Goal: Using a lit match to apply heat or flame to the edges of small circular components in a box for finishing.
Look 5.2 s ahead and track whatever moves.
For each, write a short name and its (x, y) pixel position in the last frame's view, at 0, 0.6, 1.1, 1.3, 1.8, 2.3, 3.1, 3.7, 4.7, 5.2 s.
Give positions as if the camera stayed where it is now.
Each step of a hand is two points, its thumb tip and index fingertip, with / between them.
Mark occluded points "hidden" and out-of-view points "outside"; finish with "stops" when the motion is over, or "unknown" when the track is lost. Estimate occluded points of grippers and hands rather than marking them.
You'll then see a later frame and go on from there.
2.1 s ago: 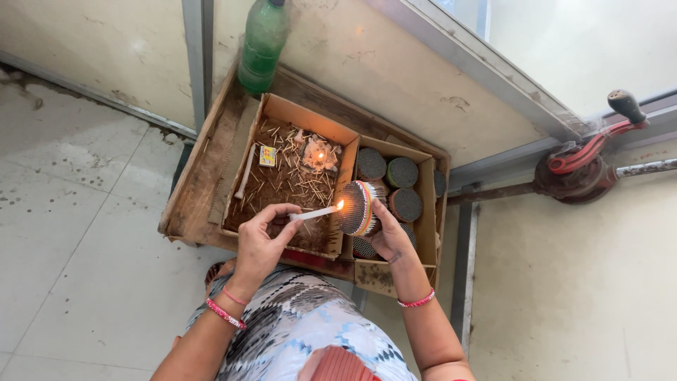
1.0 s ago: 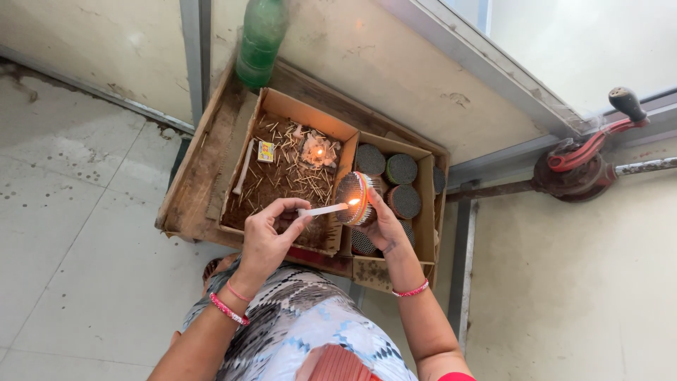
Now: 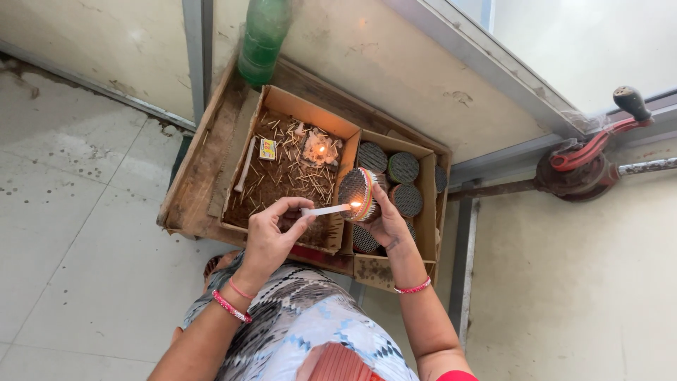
thin white candle: (326, 210) (321, 210) (323, 216) (318, 216) (315, 206) (321, 214) (319, 192) (307, 202) (280, 210) (264, 199)
round bundle of tubes with orange band: (361, 195) (362, 191) (365, 190) (366, 191) (360, 197) (362, 195) (355, 211) (364, 205) (375, 189) (377, 189)
left hand: (311, 218)/(311, 207) (306, 218)/(306, 208) (308, 222)/(308, 211) (305, 221)/(305, 211) (301, 212)/(300, 200) (305, 221)/(304, 209) (301, 198)/(300, 187) (293, 208)/(291, 197) (259, 220)/(258, 209) (245, 217)/(245, 208)
right hand: (378, 186)/(360, 186) (382, 185)/(366, 179) (383, 183)/(365, 179) (386, 184)/(366, 180) (378, 188)/(358, 185) (380, 186)/(363, 184) (368, 195)/(348, 193) (376, 193)/(358, 189) (359, 189)/(369, 180) (344, 168)/(371, 146)

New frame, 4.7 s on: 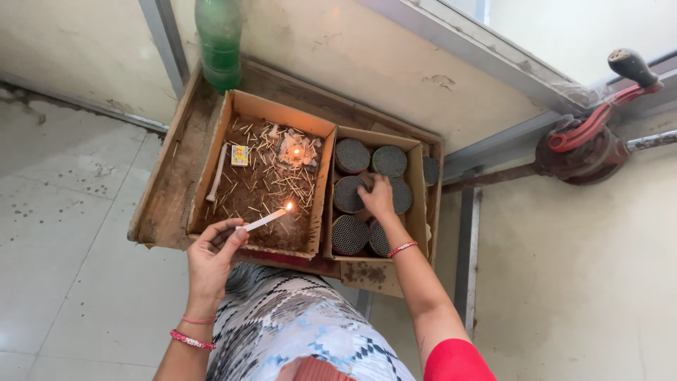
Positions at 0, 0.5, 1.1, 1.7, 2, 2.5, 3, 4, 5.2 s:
thin white candle: (262, 220) (246, 210) (286, 174) (287, 207) (283, 205) (284, 207) (288, 210) (289, 208) (293, 212)
round bundle of tubes with red band: (352, 157) (346, 150) (279, 239) (299, 229) (312, 222) (316, 220) (315, 219) (317, 215) (320, 210)
left hand: (241, 232)/(240, 221) (228, 230)/(228, 221) (265, 196)/(268, 185) (266, 219)/(266, 208) (268, 216)/(267, 207) (270, 217)/(269, 208) (273, 220)/(272, 211) (273, 219)/(271, 207) (278, 222)/(276, 208)
right hand: (357, 186)/(367, 175) (338, 166)/(365, 140) (317, 228)/(302, 195) (343, 221)/(324, 213) (354, 209)/(337, 207) (355, 205)/(341, 204) (356, 202)/(342, 201) (358, 196)/(344, 197) (361, 192)/(348, 194)

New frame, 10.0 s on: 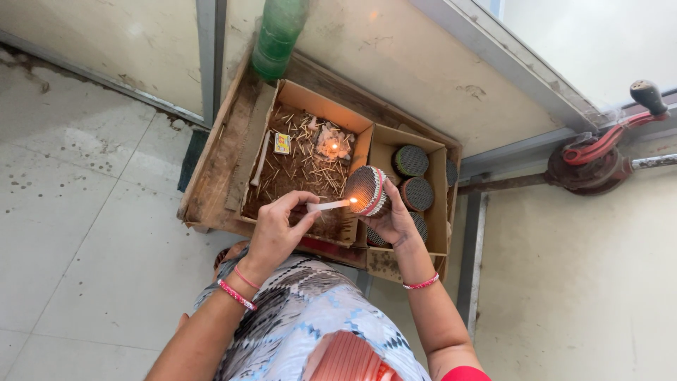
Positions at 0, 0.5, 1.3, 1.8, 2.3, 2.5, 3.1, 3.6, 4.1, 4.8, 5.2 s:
thin white candle: (328, 205) (331, 210) (314, 192) (317, 188) (314, 188) (327, 193) (335, 206) (321, 193) (333, 206) stops
round bundle of tubes with red band: (367, 192) (369, 189) (360, 198) (353, 205) (353, 205) (355, 202) (361, 195) (356, 200) (364, 192) stops
left hand: (317, 213)/(314, 200) (320, 217)/(318, 206) (305, 200)/(301, 188) (307, 196)/(304, 184) (306, 197)/(303, 185) (315, 202)/(312, 189) (324, 216)/(322, 200) (313, 201)/(310, 188) (324, 214)/(321, 200) stops
right hand: (390, 181)/(369, 181) (391, 178)/(371, 177) (384, 187)/(364, 185) (374, 194)/(355, 193) (372, 195)/(355, 194) (372, 191)/(355, 191) (378, 184)/(360, 187) (376, 191)/(358, 189) (385, 182)/(366, 181) stops

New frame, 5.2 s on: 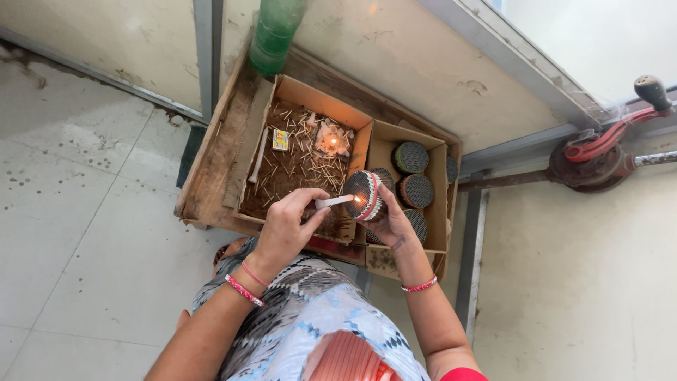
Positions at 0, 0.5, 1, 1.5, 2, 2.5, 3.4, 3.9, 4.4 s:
thin white candle: (334, 201) (338, 214) (318, 188) (318, 175) (330, 162) (346, 150) (351, 149) (362, 139) (358, 151)
round bundle of tubes with red band: (365, 196) (371, 192) (360, 202) (356, 207) (338, 200) (349, 205) (349, 197) (362, 184) (360, 218)
left hand: (327, 211)/(324, 197) (329, 222)/(327, 207) (310, 197)/(307, 184) (304, 189)/(300, 178) (308, 189)/(312, 182) (344, 172)/(331, 127) (343, 139)/(329, 95) (334, 159)/(316, 124) (366, 160)/(353, 101)
right hand: (385, 186)/(368, 187) (394, 183)/(374, 182) (382, 192)/(362, 189) (374, 199)/(348, 193) (364, 187)/(331, 179) (354, 182)/(333, 169) (362, 181)/(345, 168) (391, 168)/(365, 159) (376, 193)/(353, 179)

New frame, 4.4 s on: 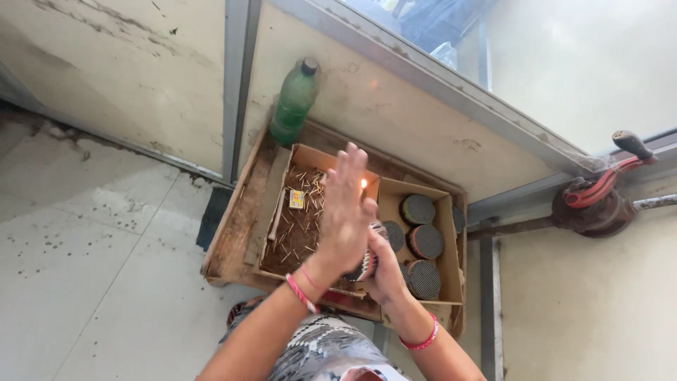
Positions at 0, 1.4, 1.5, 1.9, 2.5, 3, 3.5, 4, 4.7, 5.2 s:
thin white candle: (362, 194) (331, 229) (334, 230) (326, 229) (323, 231) (325, 234) (333, 236) (322, 236) (327, 240) (335, 242)
round bundle of tubes with red band: (366, 254) (358, 246) (358, 247) (362, 246) (363, 245) (364, 244) (364, 242) (364, 241) stops
left hand: (369, 202)/(356, 154) (317, 236)/(317, 227) (320, 236)/(320, 226) (314, 236)/(312, 226) (312, 238)/(310, 229) (315, 241)/(313, 231) (323, 244)/(321, 233) (314, 242)/(311, 232) (319, 247)/(317, 237) (326, 249)/(325, 239)
right hand: (379, 232)/(358, 219) (371, 242)/(357, 235) (374, 240)/(359, 236) (380, 239)/(364, 234) (380, 238)/(364, 234) (380, 236)/(365, 233) (382, 234)/(368, 232) (385, 234)/(369, 231) stops

